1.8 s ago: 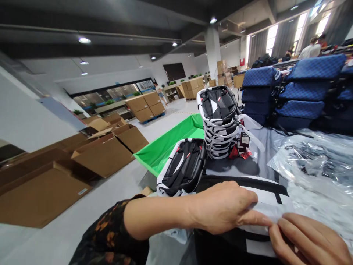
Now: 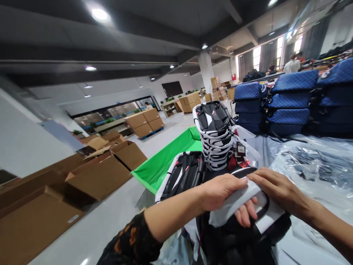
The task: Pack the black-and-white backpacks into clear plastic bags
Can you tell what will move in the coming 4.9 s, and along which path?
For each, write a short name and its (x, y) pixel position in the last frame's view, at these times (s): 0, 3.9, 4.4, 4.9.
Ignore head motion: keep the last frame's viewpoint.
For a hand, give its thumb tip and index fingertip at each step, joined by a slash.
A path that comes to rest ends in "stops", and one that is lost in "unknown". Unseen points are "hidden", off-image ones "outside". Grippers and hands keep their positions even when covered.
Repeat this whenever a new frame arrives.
black-and-white backpack: (245, 225) hidden hidden (241, 204)
white wrapping sheet: (234, 202) hidden hidden (223, 178)

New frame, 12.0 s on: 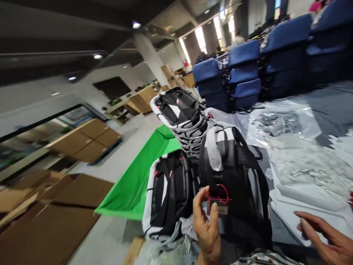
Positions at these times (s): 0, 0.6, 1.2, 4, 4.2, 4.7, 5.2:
white wrapping sheet: (303, 221) (303, 221) (306, 220) (221, 188) (232, 200) (233, 195) (233, 195)
left hand: (211, 201)/(203, 189) (240, 224)/(239, 224) (329, 241)/(304, 211) (241, 233)/(240, 226) (211, 200)/(214, 191) (214, 172)/(205, 171) (210, 171)/(210, 175)
right hand: (299, 227)/(294, 216) (295, 211)/(297, 213) (321, 219)/(318, 223) (237, 175)/(235, 175) (231, 174)/(236, 175) (234, 172)/(239, 175) (235, 171)/(241, 174)

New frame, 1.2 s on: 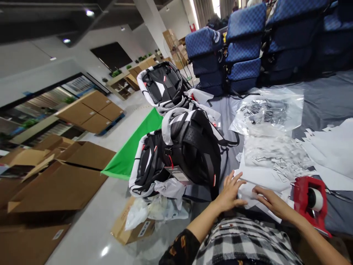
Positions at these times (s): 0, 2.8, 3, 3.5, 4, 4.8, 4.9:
white wrapping sheet: (255, 196) (185, 163) (191, 173) (192, 169) (193, 170) (191, 167) (189, 167)
left hand: (251, 208)/(246, 188) (170, 190)/(177, 187) (160, 168)/(167, 162) (167, 147)/(161, 146) (160, 145)/(161, 149) (163, 143)/(162, 149) (163, 143)/(161, 148)
right hand: (255, 194)/(255, 197) (183, 151)/(183, 152) (178, 150)/(183, 152) (177, 148)/(184, 151) (184, 148)/(189, 151) (165, 149)/(174, 150) (159, 151)/(168, 152)

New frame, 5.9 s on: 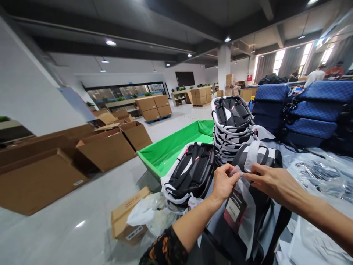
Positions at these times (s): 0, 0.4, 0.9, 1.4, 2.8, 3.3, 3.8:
white wrapping sheet: (244, 206) (239, 212) (243, 198) (249, 225) hidden hidden hidden
left hand: (240, 173)/(238, 176) (238, 181)/(241, 180) (234, 170)/(234, 167) (258, 183)/(252, 188) unknown
right hand: (256, 177)/(246, 177) (246, 177)/(242, 176) (259, 179)/(256, 184) (253, 185)/(251, 191) outside outside outside

